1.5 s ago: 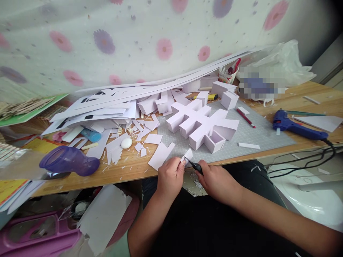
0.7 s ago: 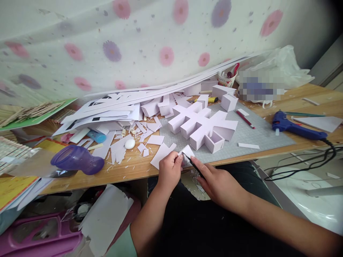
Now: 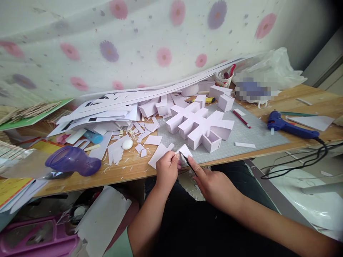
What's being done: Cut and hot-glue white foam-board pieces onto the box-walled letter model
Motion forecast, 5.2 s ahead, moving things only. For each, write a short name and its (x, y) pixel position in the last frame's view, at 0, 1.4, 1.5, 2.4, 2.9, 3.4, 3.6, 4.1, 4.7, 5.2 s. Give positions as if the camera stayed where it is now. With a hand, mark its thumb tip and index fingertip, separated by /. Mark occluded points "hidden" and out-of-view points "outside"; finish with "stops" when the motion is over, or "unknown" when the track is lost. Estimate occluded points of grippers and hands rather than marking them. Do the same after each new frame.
black utility knife: (191, 166) (211, 177) (224, 178) (232, 163) (228, 161) (253, 137) (240, 113) (277, 92) (267, 126) (260, 130)
small white foam-board panel: (184, 153) (184, 154) (184, 155) (217, 180) (211, 175) (218, 151) (216, 130) (209, 124) stops
narrow white foam-board strip: hidden hidden hidden (205, 180) (171, 150) stops
left hand: (178, 155)/(179, 161) (177, 153)/(176, 161) (177, 155)/(177, 164) (206, 166)/(206, 176) (193, 162)/(191, 155) (208, 152)/(205, 147) (210, 136)/(208, 127) (205, 122)/(207, 119) (205, 122)/(209, 123) (205, 122)/(208, 122)
right hand: (197, 178)/(189, 158) (214, 189)/(205, 166) (219, 189)/(211, 175) (219, 178)/(214, 175) (211, 173)/(213, 171) (227, 150)/(226, 149) (225, 127)/(225, 126) (247, 106)/(246, 103) (248, 131)/(245, 131) (245, 136)/(240, 136)

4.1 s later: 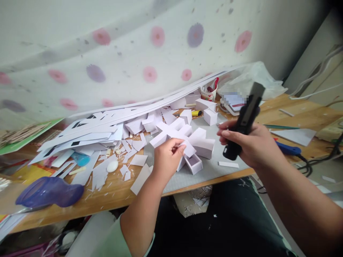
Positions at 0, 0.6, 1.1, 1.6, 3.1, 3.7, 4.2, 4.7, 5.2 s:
black utility knife: (245, 121) (245, 150) (239, 154) (237, 162) (203, 208) (203, 213) (217, 217) (236, 194) (206, 223)
small white foam-board panel: (188, 148) (189, 150) (188, 150) (188, 151) (181, 193) (181, 210) (191, 221) (184, 225) (188, 213)
left hand: (184, 147)/(185, 143) (183, 147)/(188, 149) (183, 147)/(186, 147) (183, 147)/(186, 149) (177, 190)/(175, 212) (178, 211)/(179, 237) (187, 221)/(187, 253) (183, 220)/(182, 249) (184, 209)/(186, 232)
right hand: (219, 134)/(220, 129) (226, 156)/(226, 154) (223, 161)/(221, 159) (221, 168)/(219, 165) (201, 223)/(196, 202) (200, 231)/(202, 206) (213, 232)/(216, 211) (230, 207)/(231, 200) (206, 243)/(206, 219)

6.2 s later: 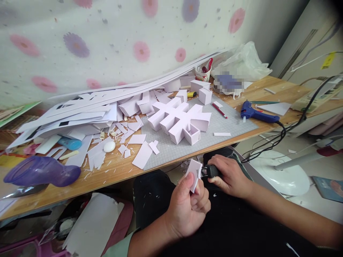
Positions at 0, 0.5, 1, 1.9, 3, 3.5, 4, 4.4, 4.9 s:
black utility knife: (211, 171) (235, 138) (218, 156) (225, 126) (222, 129) (218, 139) (207, 173) (203, 176) (203, 177)
small white foam-board panel: (194, 173) (197, 184) (196, 171) (188, 120) (191, 119) (199, 145) (187, 166) (187, 175) (190, 179)
left hand: (191, 172)/(197, 195) (194, 178)/(194, 201) (202, 177)/(199, 183) (182, 120)/(183, 122) (184, 117)/(182, 121) (197, 141)/(195, 146) (185, 157)/(186, 164) (185, 166)/(187, 177) (187, 169)/(190, 177)
right hand: (210, 179)/(208, 170) (227, 152)/(226, 154) (209, 164)/(207, 164) (214, 132)/(211, 135) (212, 135)/(209, 138) (204, 150)/(207, 154) (209, 175)/(202, 173) (203, 172)/(199, 172) (203, 173)/(199, 175)

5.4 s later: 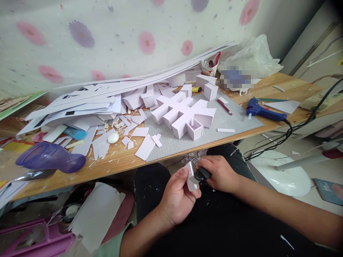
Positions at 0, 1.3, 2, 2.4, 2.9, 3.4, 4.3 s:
black utility knife: (202, 174) (208, 161) (203, 169) (201, 170) (201, 168) (199, 165) (206, 160)
right hand: (203, 172)/(200, 173) (197, 165)/(200, 169) (199, 169)/(201, 171) (197, 168)/(200, 171) (197, 167)/(199, 170) (198, 167)/(200, 170) (196, 166)/(196, 165)

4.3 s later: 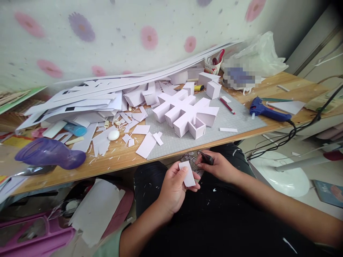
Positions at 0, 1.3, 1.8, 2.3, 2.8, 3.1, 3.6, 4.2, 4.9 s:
black utility knife: (207, 159) (211, 162) (203, 168) (203, 168) (203, 169) (201, 164) (209, 159) (211, 155) (232, 120)
small white foam-board panel: (187, 173) (185, 166) (190, 173) (192, 176) (195, 181) (200, 191) (190, 172) (194, 162) (209, 134)
left hand: (189, 167)/(188, 171) (184, 161)/(189, 166) (188, 165)/(192, 176) (189, 168)/(194, 179) (191, 172)/(197, 184) (195, 177)/(199, 194) (188, 167)/(193, 173) (192, 162)/(193, 165) (210, 137)/(204, 141)
right hand: (197, 165)/(197, 165) (197, 168)/(202, 172) (197, 166)/(199, 169) (197, 165)/(199, 168) (197, 167)/(198, 170) (198, 167)/(200, 169) (197, 165)/(196, 166) (198, 163)/(203, 166) (214, 129)/(214, 133)

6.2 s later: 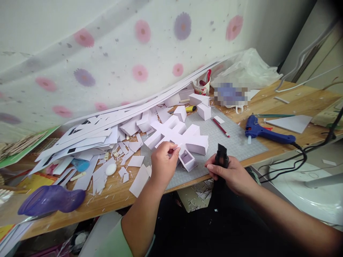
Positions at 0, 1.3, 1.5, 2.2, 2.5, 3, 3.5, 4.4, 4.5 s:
black utility knife: (221, 161) (220, 161) (220, 161) (221, 163) (211, 185) (207, 202) (202, 220) (203, 219) (203, 214)
small white foam-board panel: (181, 150) (182, 150) (183, 150) (187, 163) (190, 191) (178, 216) (179, 231) (188, 241) (189, 240)
left hand: (178, 148)/(178, 150) (179, 149)/(179, 150) (179, 149)/(179, 151) (181, 157)/(176, 155) (183, 193)/(187, 176) (175, 216)/(177, 213) (178, 229)/(182, 227) (185, 236)/(191, 235) (186, 234)/(192, 234)
right hand: (207, 166)/(208, 168) (206, 168)/(208, 171) (206, 168)/(207, 171) (206, 168)/(202, 168) (195, 198)/(199, 201) (191, 212)/(193, 213) (198, 219)/(198, 223) (196, 216)/(202, 222) (198, 214)/(201, 217)

